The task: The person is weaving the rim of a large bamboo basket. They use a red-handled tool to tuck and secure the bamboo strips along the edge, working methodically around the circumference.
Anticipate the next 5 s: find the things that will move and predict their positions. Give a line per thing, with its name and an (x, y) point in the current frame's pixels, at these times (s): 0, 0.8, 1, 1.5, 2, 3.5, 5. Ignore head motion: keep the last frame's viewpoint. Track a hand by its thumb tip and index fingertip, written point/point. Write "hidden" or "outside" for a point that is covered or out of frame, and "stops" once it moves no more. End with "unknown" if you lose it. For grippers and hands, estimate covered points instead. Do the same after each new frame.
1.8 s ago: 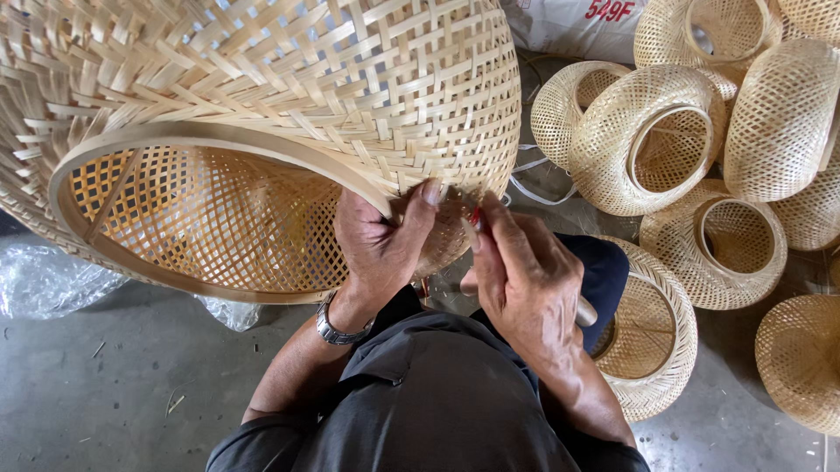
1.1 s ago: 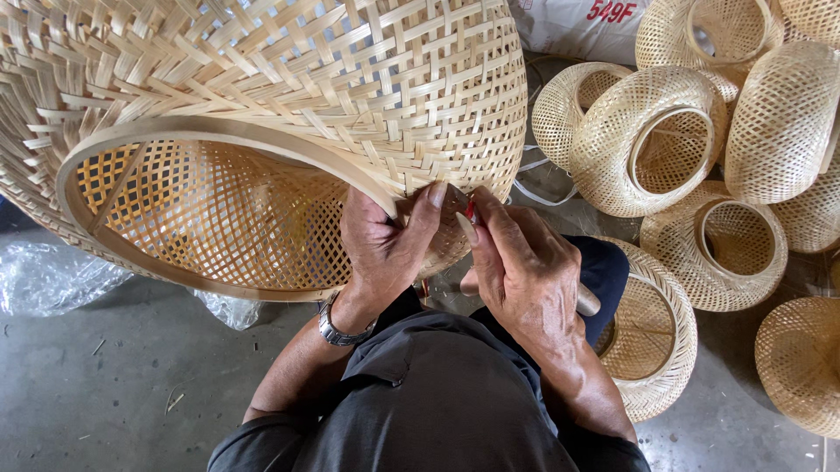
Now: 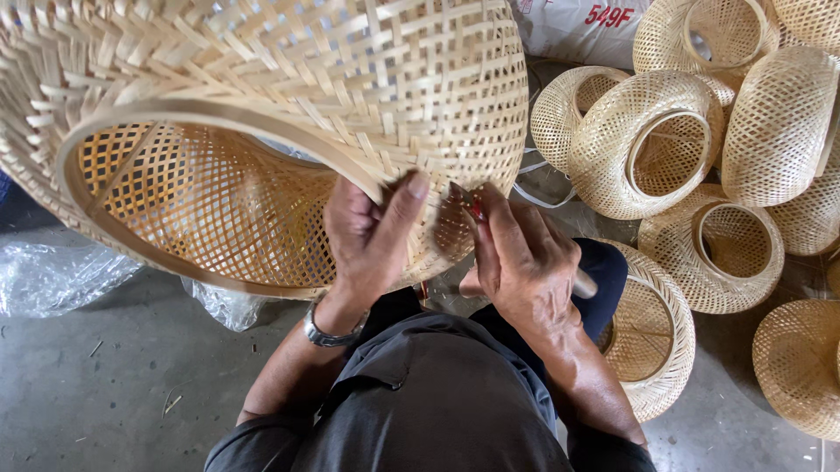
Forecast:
red-handled knife tool: (479, 211) (494, 219) (496, 220) (483, 220) (487, 218) (487, 211) (489, 222)
left hand: (416, 188)/(405, 170) (395, 167)/(379, 141) (403, 165)/(385, 147) (419, 183)/(402, 161) (435, 194)/(417, 174) (437, 189)/(417, 170) (424, 189)/(401, 169)
right hand: (478, 216)/(491, 184) (493, 219)/(497, 193) (497, 220)/(498, 193) (484, 215)/(493, 192) (488, 224)/(499, 211) (488, 214)/(501, 196) (482, 228)/(496, 205)

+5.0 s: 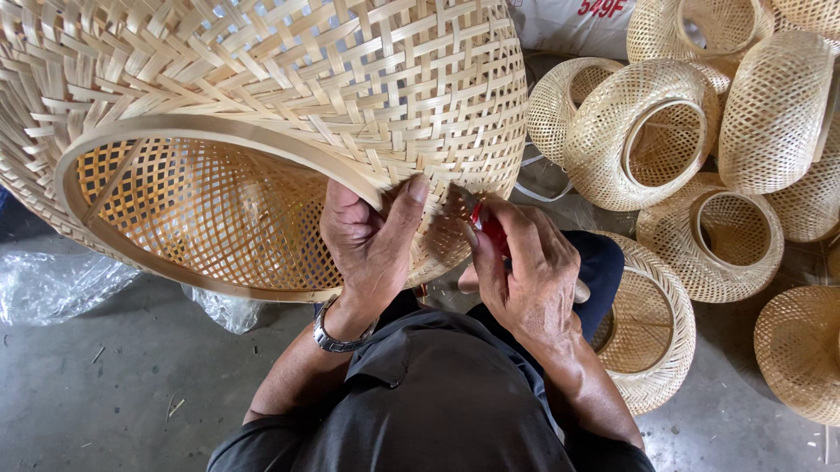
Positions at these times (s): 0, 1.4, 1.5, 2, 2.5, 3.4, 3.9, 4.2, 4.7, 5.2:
red-handled knife tool: (483, 220) (460, 213) (460, 213) (461, 217) (463, 215) (464, 211) (479, 222) stops
left hand: (417, 189)/(393, 168) (423, 195)/(387, 167) (423, 196)/(388, 167) (424, 194)/(395, 166) (422, 195)/(395, 169) (421, 199)/(393, 178) (411, 197)/(387, 172) (421, 202)/(400, 178) (424, 202)/(400, 183) (408, 200)/(397, 186)
right hand: (477, 227)/(490, 203) (453, 228)/(478, 193) (453, 231)/(476, 194) (461, 230)/(475, 199) (465, 230)/(476, 199) (467, 215)/(483, 187) (483, 226)/(492, 201) (461, 244)/(492, 202) (482, 224)/(494, 200) (473, 220)/(491, 195)

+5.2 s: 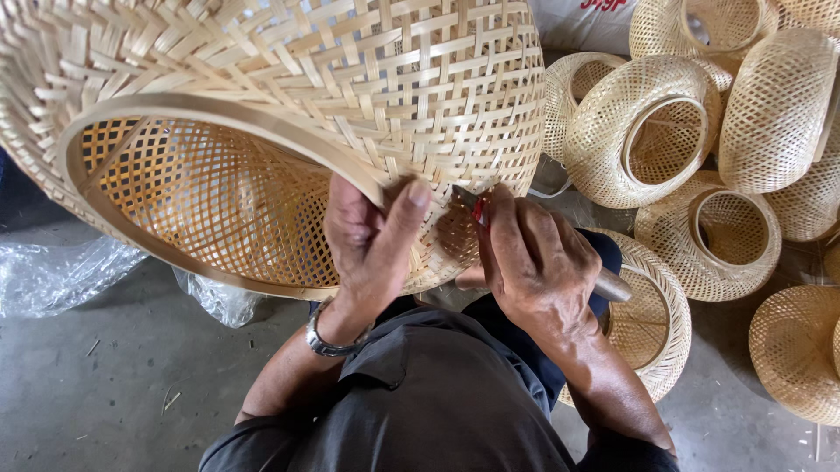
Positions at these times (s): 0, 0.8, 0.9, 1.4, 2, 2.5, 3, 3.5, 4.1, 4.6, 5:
left hand: (415, 191)/(403, 177) (421, 183)/(403, 152) (421, 185)/(400, 154) (419, 190)/(401, 164) (426, 190)/(398, 174) (428, 185)/(406, 166) (429, 185)/(404, 168) (429, 189)/(404, 171) (432, 184)/(410, 168) (427, 178)/(402, 157) (434, 184)/(406, 165)
right hand: (478, 213)/(498, 187) (482, 217)/(499, 195) (482, 221)/(503, 198) (493, 214)/(509, 194) (487, 215)/(504, 189) (482, 220)/(506, 191) (487, 210)/(501, 186) (470, 230)/(504, 189) (455, 267)/(507, 192) (482, 211)/(501, 178) (482, 214)/(496, 190)

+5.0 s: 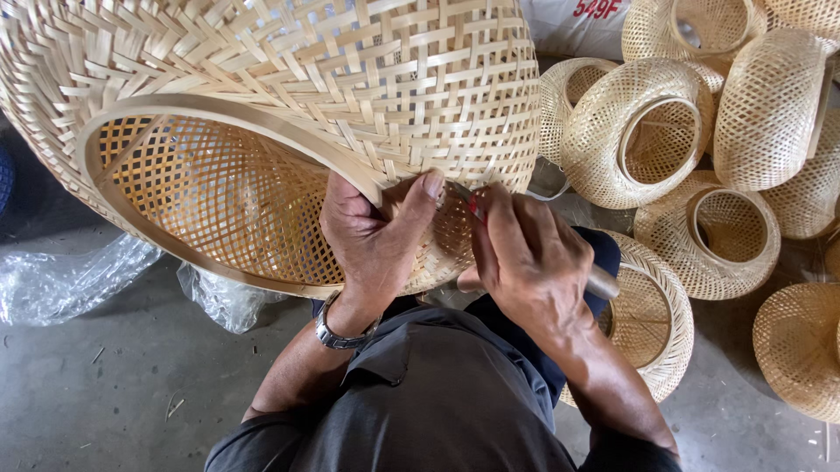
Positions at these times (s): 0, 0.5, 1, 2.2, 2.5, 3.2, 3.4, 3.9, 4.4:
red-handled knife tool: (475, 208) (478, 223) (483, 216) (481, 211) (467, 215) (478, 200) (473, 203) (466, 216) (475, 241)
right hand: (476, 211)/(488, 187) (475, 224)/(488, 186) (479, 240)/(467, 203) (476, 230)/(468, 202) (473, 240)/(476, 203) (460, 249)/(496, 181) (474, 219)/(484, 181) (475, 232)/(478, 194) (479, 248)/(485, 209)

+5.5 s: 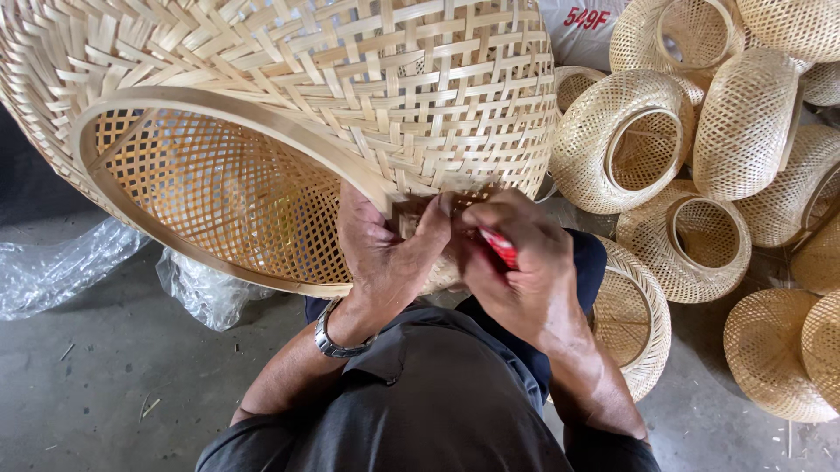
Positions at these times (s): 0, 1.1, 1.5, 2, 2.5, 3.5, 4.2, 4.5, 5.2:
large woven bamboo basket: (277, 115) (265, 116) (276, 115) (265, 82) (278, 89) (292, 97) (292, 95) (286, 97) (283, 94)
red-handled knife tool: (499, 245) (498, 218) (507, 219) (540, 191) (512, 200) (484, 196) (478, 195) (498, 223) (499, 199)
left hand: (445, 197)/(417, 160) (443, 192)/(409, 164) (411, 186)/(397, 175) (432, 131)/(405, 87) (440, 146)/(407, 110) (439, 166)/(422, 145) (444, 164)/(421, 134) (440, 170)/(421, 140) (427, 167)/(404, 131)
right hand: (467, 232)/(474, 210) (469, 228)/(481, 179) (478, 222)/(486, 177) (520, 187)/(533, 148) (537, 181)/(519, 146) (482, 201)/(498, 184) (475, 204)/(493, 179) (473, 220)/(489, 188) (450, 199)/(483, 165)

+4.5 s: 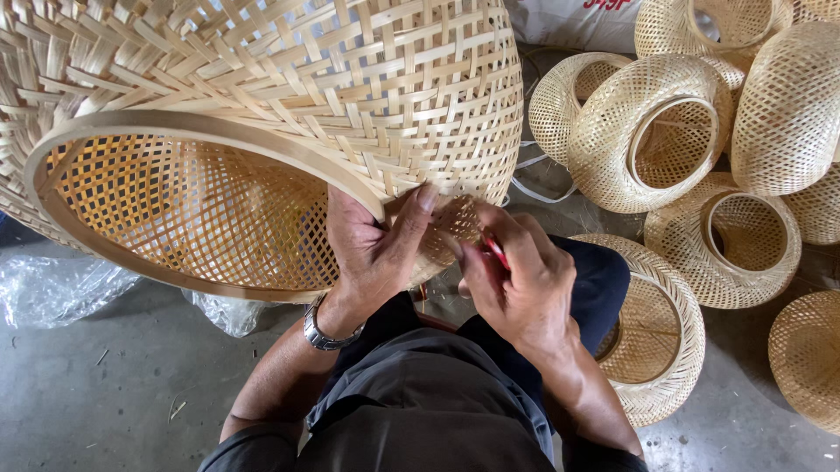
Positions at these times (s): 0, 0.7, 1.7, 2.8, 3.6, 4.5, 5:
red-handled knife tool: (493, 249) (493, 224) (468, 221) (462, 210) (466, 217) (466, 214) (485, 238)
left hand: (427, 195)/(404, 164) (412, 192)/(387, 153) (422, 194)/(408, 175) (414, 193)/(396, 163) (420, 201)/(391, 164) (418, 201)/(396, 175) (408, 192)/(384, 168)
right hand: (467, 245)/(483, 211) (441, 223)/(474, 188) (467, 223)/(482, 202) (463, 229)/(478, 200) (467, 219)/(482, 200) (465, 221)/(486, 193) (481, 235)/(496, 211)

